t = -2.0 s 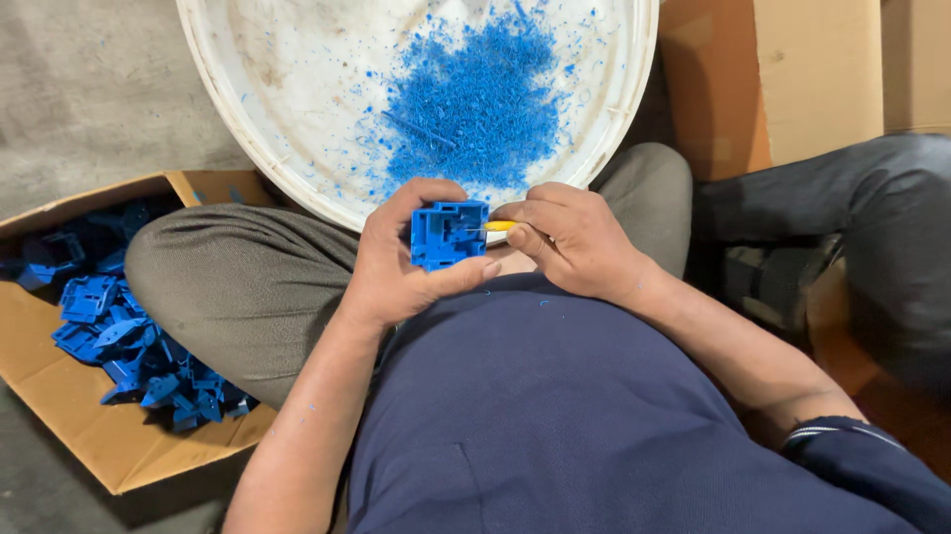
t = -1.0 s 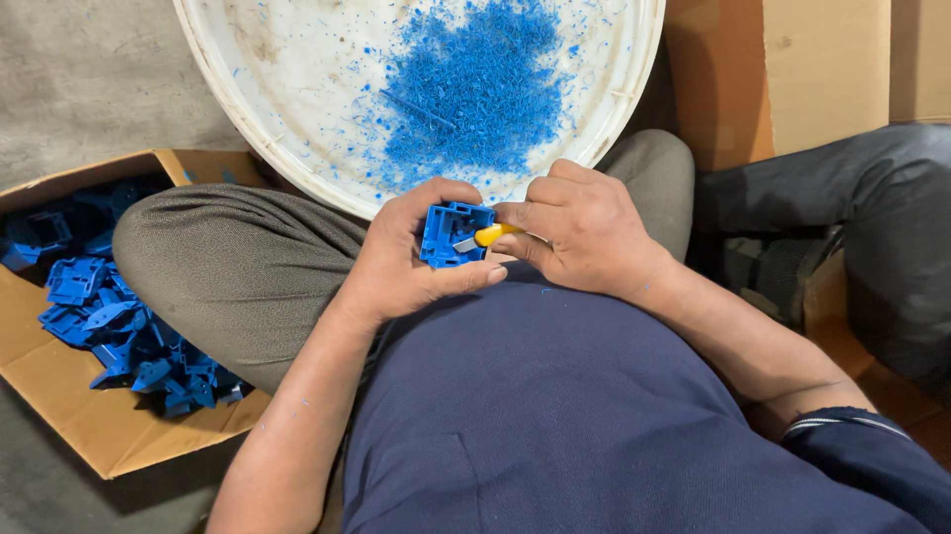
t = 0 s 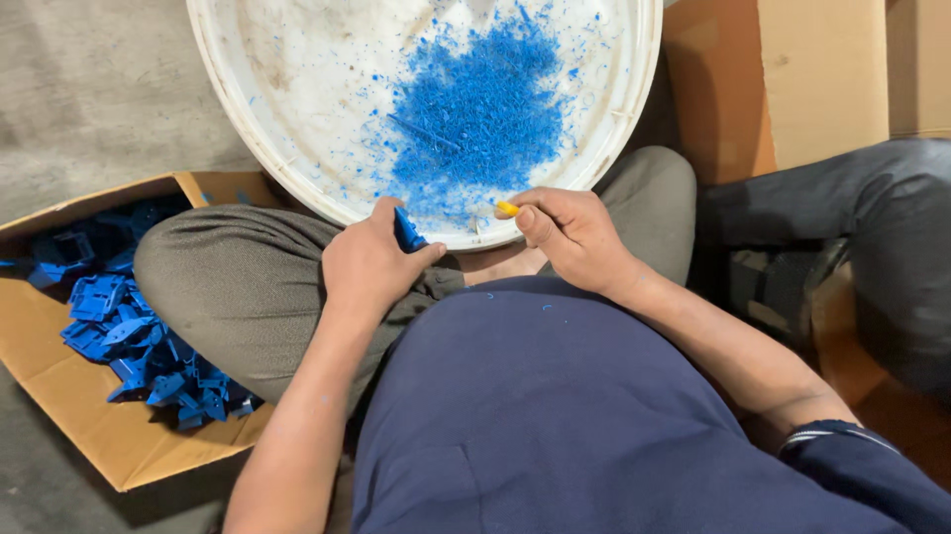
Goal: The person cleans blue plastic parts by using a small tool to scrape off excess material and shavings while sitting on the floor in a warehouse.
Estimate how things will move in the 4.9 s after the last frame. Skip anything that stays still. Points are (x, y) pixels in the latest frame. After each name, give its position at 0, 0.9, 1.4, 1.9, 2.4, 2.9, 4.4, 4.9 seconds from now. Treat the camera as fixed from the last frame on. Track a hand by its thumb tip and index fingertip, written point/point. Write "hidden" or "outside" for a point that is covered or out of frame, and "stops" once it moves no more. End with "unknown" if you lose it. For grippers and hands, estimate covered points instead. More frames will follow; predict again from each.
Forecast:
yellow utility knife: (507, 209) (510, 173) (507, 167) (500, 166) (491, 187) (518, 181) (536, 130) (573, 118)
blue plastic part: (407, 231) (476, 208) (461, 208) (434, 209) (441, 213) (259, 250) (151, 278) hidden
left hand: (440, 248)/(397, 208) (503, 233)/(474, 197) (465, 211)/(442, 182) (443, 229)/(417, 182) (448, 229)/(426, 184) (293, 256)/(228, 225) (189, 276)/(113, 264) (258, 245)/(197, 215)
right hand: (519, 214)/(503, 215) (495, 194)/(489, 199) (494, 184)/(486, 199) (506, 172)/(485, 168) (490, 186)/(503, 193) (517, 197)/(517, 184) (524, 150)/(521, 131) (572, 127)/(558, 122)

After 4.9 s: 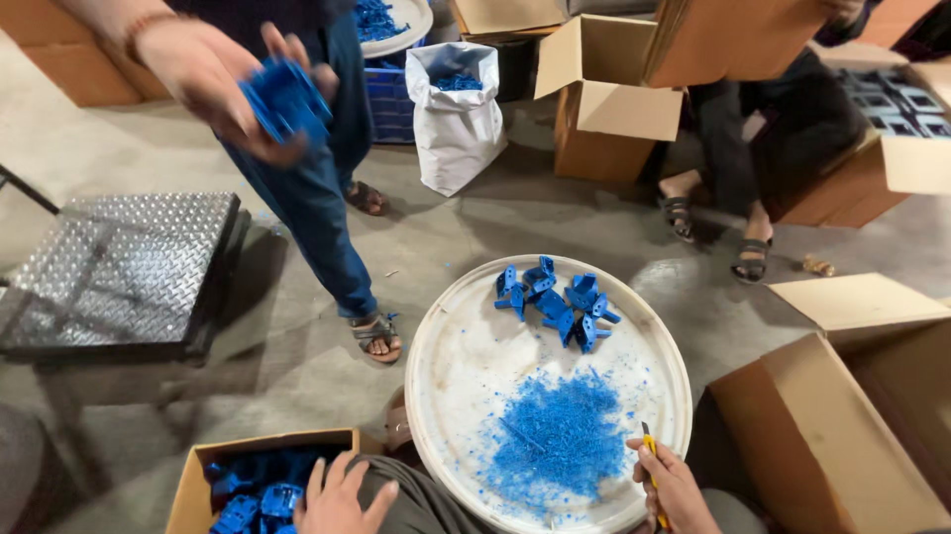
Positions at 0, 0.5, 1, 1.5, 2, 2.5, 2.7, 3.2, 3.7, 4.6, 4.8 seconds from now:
yellow utility knife: (649, 446) (662, 457) (672, 448) (662, 456) (656, 464) (652, 450) (656, 457) (645, 472) (641, 467) (645, 446) (644, 444)
left hand: (402, 491)/(371, 458) (407, 462)/(388, 459) (450, 507)/(430, 470) (448, 504)/(421, 464) (415, 453)/(382, 450) (429, 475)/(399, 456) (436, 478)/(405, 454) (429, 477)/(399, 448) (434, 454)/(411, 437) (440, 455)/(420, 439) (442, 454)/(418, 444)
right hand: (649, 453)/(637, 448) (645, 462)/(637, 455) (652, 463)/(646, 453) (649, 465)/(644, 454) (643, 471)/(640, 461) (637, 463)/(637, 456) (637, 464)/(636, 457) (623, 472)/(627, 461) (603, 442)/(611, 432) (601, 426)/(610, 418) (598, 427)/(606, 418)

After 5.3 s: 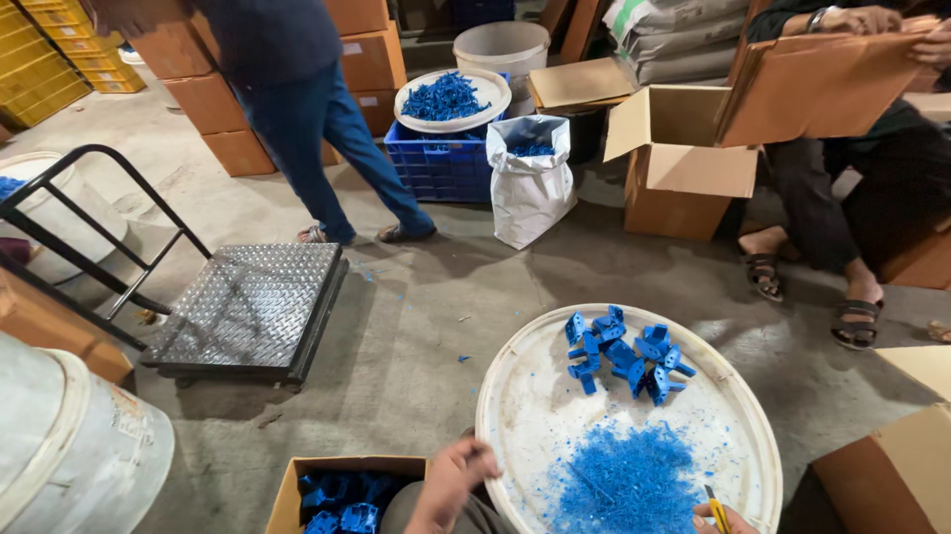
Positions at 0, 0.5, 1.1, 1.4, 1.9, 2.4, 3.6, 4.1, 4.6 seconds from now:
yellow utility knife: (718, 513) (726, 525) (724, 509) (724, 496) (729, 504) (724, 501) (689, 498) hidden hidden
left hand: (497, 456)/(501, 451) (416, 376)/(315, 331) (509, 533)/(485, 496) (509, 520)/(484, 490) (360, 350)/(279, 311) (25, 166)/outside (401, 299)/(406, 286) (473, 330)/(465, 306) (556, 461)/(538, 441)
right hand: (671, 494)/(681, 482) (704, 532)/(702, 523) (688, 502)/(689, 490) (680, 484)/(685, 471) (676, 484)/(682, 474) (676, 487)/(680, 477) (669, 512)/(672, 504) (750, 519)/(753, 512) (715, 459)/(720, 459)

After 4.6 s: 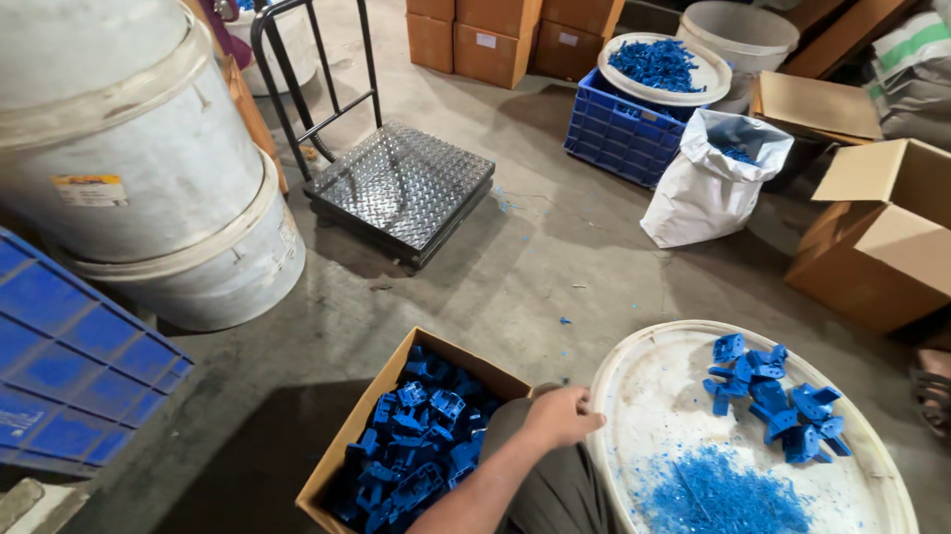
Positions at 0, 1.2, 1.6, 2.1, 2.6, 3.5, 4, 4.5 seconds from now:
yellow utility knife: hidden (658, 475) (655, 472) (630, 424) (646, 455) (645, 474) (666, 469) (692, 478)
blue plastic part: (719, 393) (719, 393) (782, 409) outside outside stops
blue plastic part: (736, 372) (736, 372) (736, 372) (736, 372) (736, 372) (656, 322) (623, 371) (618, 383)
left hand: (601, 419)/(587, 396) (637, 319)/(628, 334) (705, 391)/(698, 379) (898, 532)/(892, 511) outside (653, 341)/(624, 330) (616, 387)/(597, 373) (607, 383)/(607, 372)
right hand: (763, 493)/(767, 497) (654, 498)/(656, 483) (650, 496)/(653, 480) (636, 467)/(636, 460) (643, 480)/(645, 462) (646, 499)/(644, 479) (660, 482)/(658, 461) (683, 489)/(683, 471)

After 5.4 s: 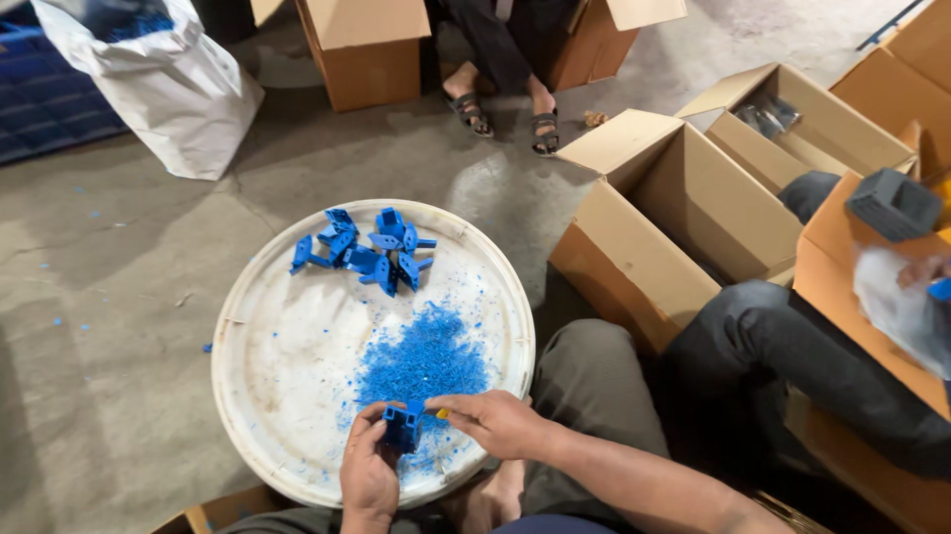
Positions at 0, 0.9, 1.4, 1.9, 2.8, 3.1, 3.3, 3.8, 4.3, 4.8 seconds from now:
blue plastic part: (400, 429) (399, 437) (403, 437) (404, 438) (398, 425) (398, 424) (400, 425) (410, 425) (401, 417) (403, 410)
left hand: (379, 417)/(386, 400) (395, 396)/(393, 393) (404, 395)/(399, 396) (408, 395)/(403, 396) (390, 397)/(402, 398) (387, 396)/(408, 408) (390, 396)/(409, 408) (399, 395)/(415, 407) (384, 396)/(402, 417) (389, 395)/(401, 419)
right hand: (448, 421)/(429, 403) (418, 472)/(425, 414) (420, 478)/(432, 418) (417, 477)/(444, 428) (422, 434)/(441, 421) (418, 441)/(440, 403) (415, 447)/(443, 409) (416, 446)/(445, 411) (419, 443)/(454, 432) (417, 437)/(441, 406)

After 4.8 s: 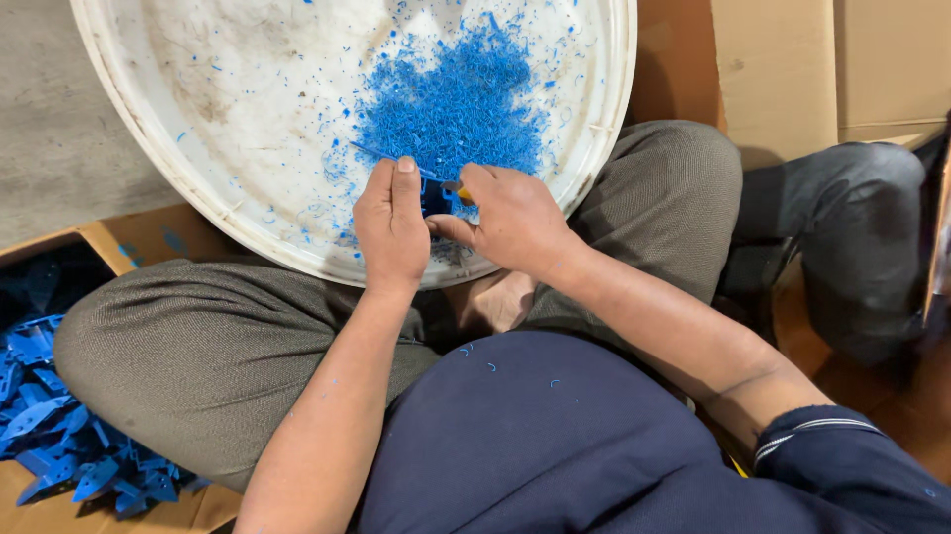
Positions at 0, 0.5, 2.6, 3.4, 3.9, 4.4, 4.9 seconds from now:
yellow utility knife: (464, 193) (466, 211) (378, 205) (453, 185) (453, 190) (456, 201) (452, 180)
blue plastic part: (438, 197) (432, 193) hidden (392, 167) (412, 186) (415, 181) (411, 201)
left hand: (404, 162)/(411, 197) (397, 157)/(403, 175) (335, 139)/(328, 133) (388, 189)/(381, 175) (410, 195)/(403, 181) (412, 190)/(401, 175) (390, 157)/(402, 177)
right hand: (432, 227)/(470, 197) (436, 228)/(466, 214) (377, 223)/(371, 210) (423, 220)/(445, 187) (419, 218)/(455, 196) (418, 217)/(465, 208) (421, 242)/(445, 186)

